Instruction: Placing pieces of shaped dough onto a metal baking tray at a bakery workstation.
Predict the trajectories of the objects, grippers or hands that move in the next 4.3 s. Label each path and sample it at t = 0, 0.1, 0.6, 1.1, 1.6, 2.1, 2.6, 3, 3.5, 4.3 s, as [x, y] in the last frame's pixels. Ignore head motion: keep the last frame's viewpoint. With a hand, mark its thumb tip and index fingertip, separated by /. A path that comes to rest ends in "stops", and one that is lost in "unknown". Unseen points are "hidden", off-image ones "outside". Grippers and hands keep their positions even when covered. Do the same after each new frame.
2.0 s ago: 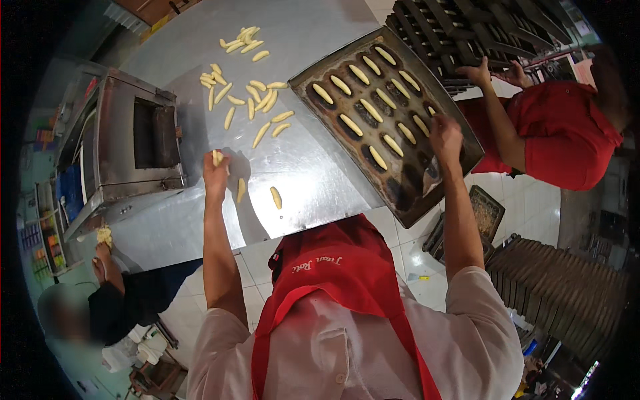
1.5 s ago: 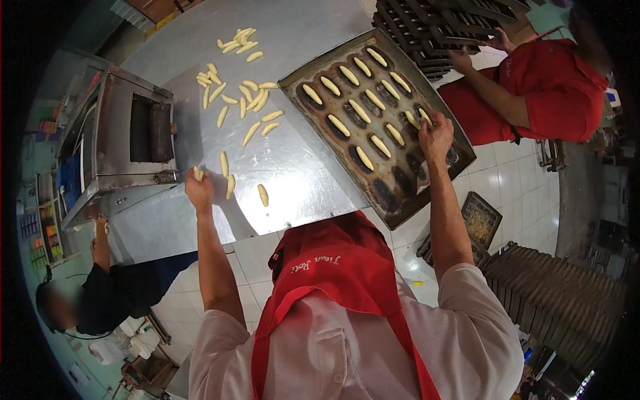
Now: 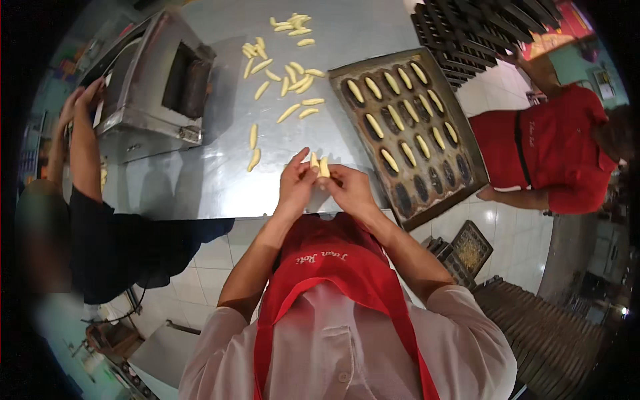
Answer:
shaped dough piece: [314, 162] [281, 169] [287, 175] [287, 175] [287, 175] [287, 175] [285, 174] [284, 173] [376, 173] hidden
shaped dough piece: [324, 168] [331, 172] [341, 177] [353, 182] [404, 199] [404, 199] [404, 199] [398, 191] [400, 193] [402, 197]
shaped dough piece: [308, 112] [308, 112] [308, 112] [309, 114] [439, 177] [419, 189] stops
shaped dough piece: [288, 113] [288, 113] [288, 113] [298, 117] [427, 180] [435, 185] stops
shaped dough piece: [253, 136] [253, 136] [256, 125] [292, 113] [422, 174] [458, 169] [447, 172] stops
left hand: [314, 167]/[313, 152] [286, 172]/[285, 161] [263, 127]/[256, 120] [304, 120]/[301, 115] [424, 181]/[428, 171] [458, 174]/[457, 165] [322, 151]/[306, 135] [289, 176]/[276, 171] [371, 177]/[369, 168] [282, 94]/[277, 87]
right hand: [321, 180]/[323, 173] [331, 187]/[331, 173] [313, 158]/[324, 132] [358, 191]/[364, 182] [428, 193]/[445, 184] [441, 192]/[446, 184] [440, 188]/[445, 184] [401, 197]/[404, 198] [378, 193]/[388, 176] [313, 147]/[328, 119]

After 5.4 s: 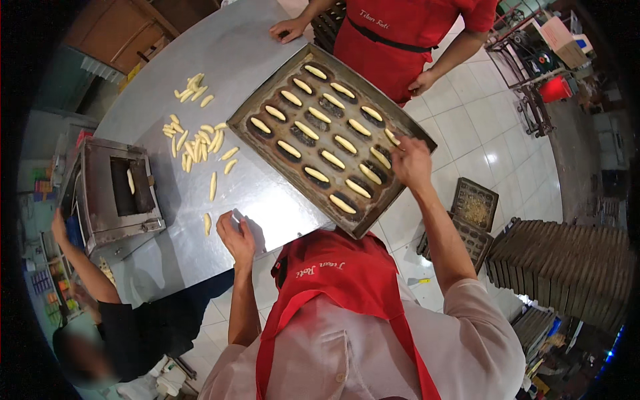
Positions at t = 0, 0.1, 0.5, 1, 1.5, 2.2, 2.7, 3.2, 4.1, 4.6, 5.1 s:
dark metal baking tray with oval marks: [468, 243] [468, 243] [468, 243] [468, 243] [468, 243] [468, 243] [457, 248] [478, 255] [422, 238] [346, 197] [346, 197]
left hand: [242, 223]/[233, 214] [242, 223]/[233, 215] [241, 222]/[231, 215] [241, 221]/[233, 215] [238, 216]/[230, 210] [287, 284]/[283, 281] [296, 278]/[289, 277] [304, 326]/[298, 324] [314, 314]/[316, 312] [309, 315]/[312, 317] [338, 340]/[332, 329]
right hand: [395, 153]/[398, 142] [382, 159]/[386, 155] [392, 146]/[397, 137] [400, 152]/[409, 135] [384, 273]/[389, 264] [424, 295]/[423, 297] [464, 266]/[473, 268] [479, 281]/[484, 279] [447, 291]/[451, 273] [358, 262]/[368, 244] [397, 311]/[404, 306]

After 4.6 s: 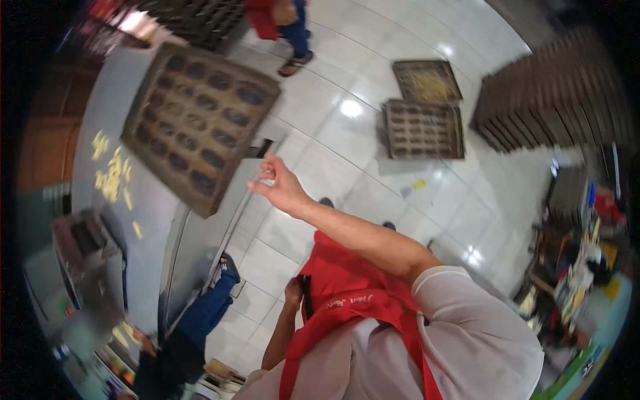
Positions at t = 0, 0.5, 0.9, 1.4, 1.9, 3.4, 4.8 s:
yellow-handled scraper: [414, 187] [414, 187] [412, 190] [419, 223] [488, 337] hidden hidden
left hand: [297, 276]/[305, 277] [333, 291]/[320, 280] [345, 298]/[327, 290] [308, 281]/[299, 268] [278, 244]/[271, 235] [233, 284]/[228, 276] [124, 181]/[129, 191]
right hand: [255, 183]/[269, 160] [409, 231]/[414, 222] [416, 193]/[415, 186] [411, 232]/[414, 234] [471, 335]/[475, 337] [294, 230]/[304, 215] [145, 171]/[135, 164]

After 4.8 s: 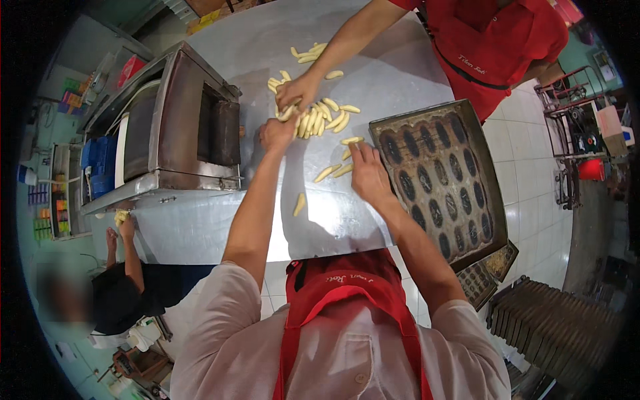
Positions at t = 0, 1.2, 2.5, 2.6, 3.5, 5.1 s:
shaped dough piece: [352, 141] hidden [427, 248] stops
shaped dough piece: hidden [321, 113] [354, 236] [363, 236] [442, 240] [440, 237]
shaped dough piece: hidden hidden [294, 195] [276, 195] [354, 176] [458, 235]
shaped dough piece: [326, 173] [326, 173] [326, 173] [326, 173] [367, 186] [469, 226]
left hand: [293, 118]/[280, 126] [318, 122]/[317, 118] [296, 202]/[297, 200] [279, 200]/[281, 198] [370, 186]/[367, 179] [319, 203]/[317, 191]
right hand: [356, 168]/[353, 148] [345, 225]/[358, 198] [349, 239]/[359, 215] [339, 228]/[352, 199] [432, 247]/[444, 243] [433, 241]/[441, 237]

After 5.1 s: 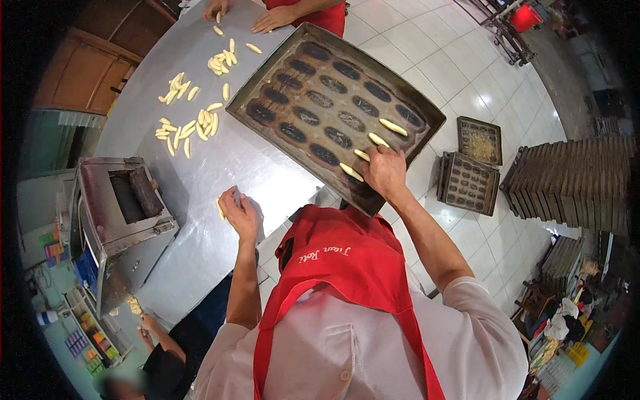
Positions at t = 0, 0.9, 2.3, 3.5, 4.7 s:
shaped dough piece: hidden hidden [239, 154] [273, 181] [405, 113]
shaped dough piece: hidden hidden [194, 172] [205, 235] hidden
left hand: [242, 197]/[234, 188] [242, 197]/[234, 188] [218, 169]/[221, 167] [217, 229]/[215, 225] [212, 188]/[206, 185]
right hand: [365, 164]/[371, 156] [395, 129]/[398, 125] [239, 154]/[245, 155] [290, 183]/[287, 174] [265, 192]/[257, 163]

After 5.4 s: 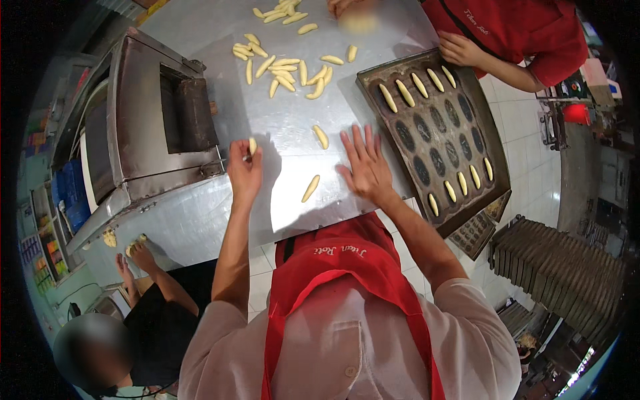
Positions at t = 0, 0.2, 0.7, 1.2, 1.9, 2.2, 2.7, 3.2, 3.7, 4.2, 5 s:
shaped dough piece: [311, 188] [311, 188] [311, 188] [326, 190] [360, 178] [284, 167] [291, 175] [291, 175] [311, 170] [369, 179] [390, 164]
shaped dough piece: hidden hidden [368, 183] [368, 182] [422, 166] stops
shaped dough piece: [252, 147] [273, 191] [278, 181] [309, 176] [360, 169] [342, 185] stops
shaped dough piece: [320, 136] [320, 136] [320, 136] [320, 136] [320, 136] [320, 136] [337, 145] [354, 153] [442, 158] stops
shaped dough piece: hidden hidden hidden hidden hidden [317, 89] [320, 88] [282, 139] [295, 155] [299, 186] [305, 172]
left hand: [257, 149]/[253, 142] [274, 189]/[266, 169] [281, 183]/[268, 161] [316, 185]/[308, 174] [344, 168]/[346, 159] [283, 165]/[282, 160] [322, 110]/[314, 90] [285, 145]/[285, 134] [306, 157]/[305, 153] [302, 185]/[299, 168] [311, 176]/[309, 168]
right hand: [339, 158]/[351, 121] [347, 179]/[352, 152] [374, 146]/[384, 118] [375, 187]/[376, 176] [358, 186]/[359, 170] [327, 151]/[334, 139] [336, 154]/[347, 121] [354, 166]/[357, 138] [445, 166]/[454, 159] [366, 185]/[369, 161] [391, 169]/[395, 160]

